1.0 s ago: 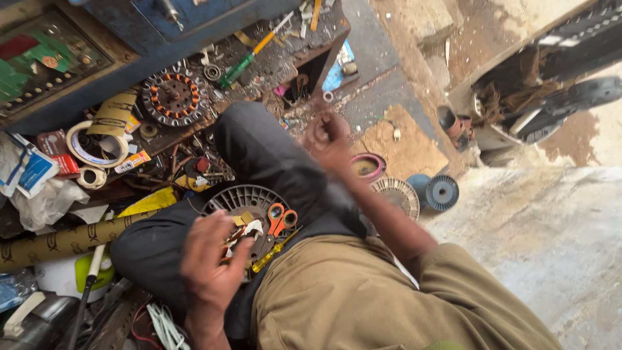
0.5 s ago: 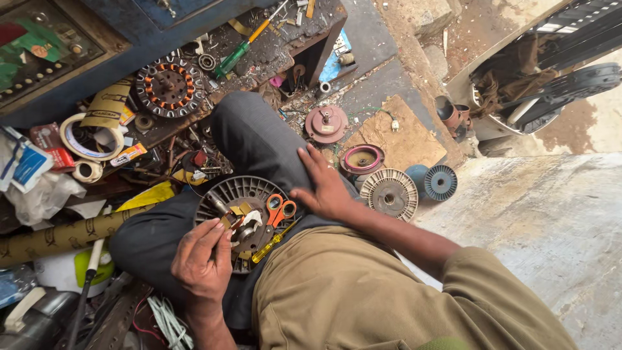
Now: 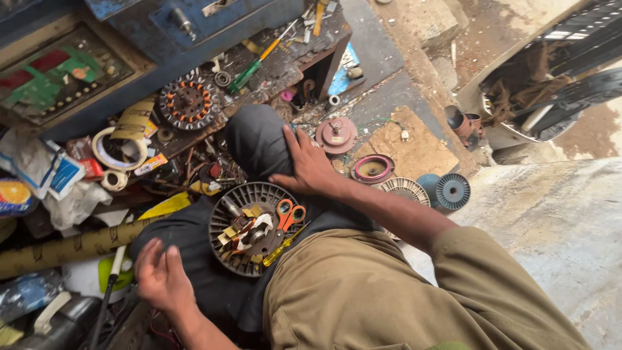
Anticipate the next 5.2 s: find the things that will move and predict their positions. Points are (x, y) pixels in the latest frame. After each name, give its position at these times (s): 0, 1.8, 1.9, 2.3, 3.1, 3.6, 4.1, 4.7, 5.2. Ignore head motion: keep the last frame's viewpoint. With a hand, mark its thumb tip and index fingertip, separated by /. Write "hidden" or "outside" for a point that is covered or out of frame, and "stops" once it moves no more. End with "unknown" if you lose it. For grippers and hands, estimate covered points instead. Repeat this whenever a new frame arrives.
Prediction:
small motor stator with copper windings and yellow insulation: (246, 229) (246, 229) (246, 229) (246, 229) (263, 228) (236, 227) stops
left hand: (180, 247)/(160, 240) (174, 222)/(137, 218) (174, 221)/(136, 216) (187, 238)/(167, 233) (251, 201)/(242, 203) (226, 225)/(222, 227) (250, 247)/(244, 249) (250, 245)/(248, 242) (98, 247)/(66, 234)

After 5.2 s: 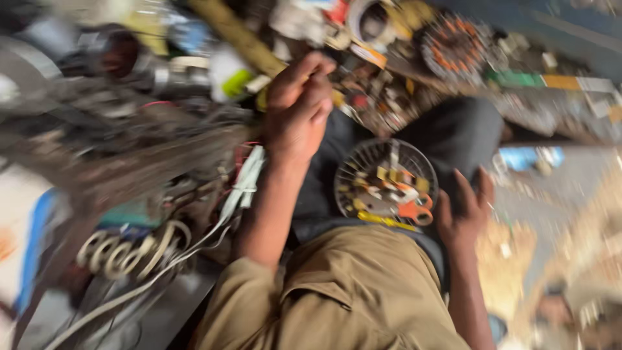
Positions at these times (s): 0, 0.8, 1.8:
left hand: (317, 91)/(313, 59) outside outside
right hand: (441, 190)/(456, 170) (442, 178)/(457, 160) (444, 178)/(459, 160)

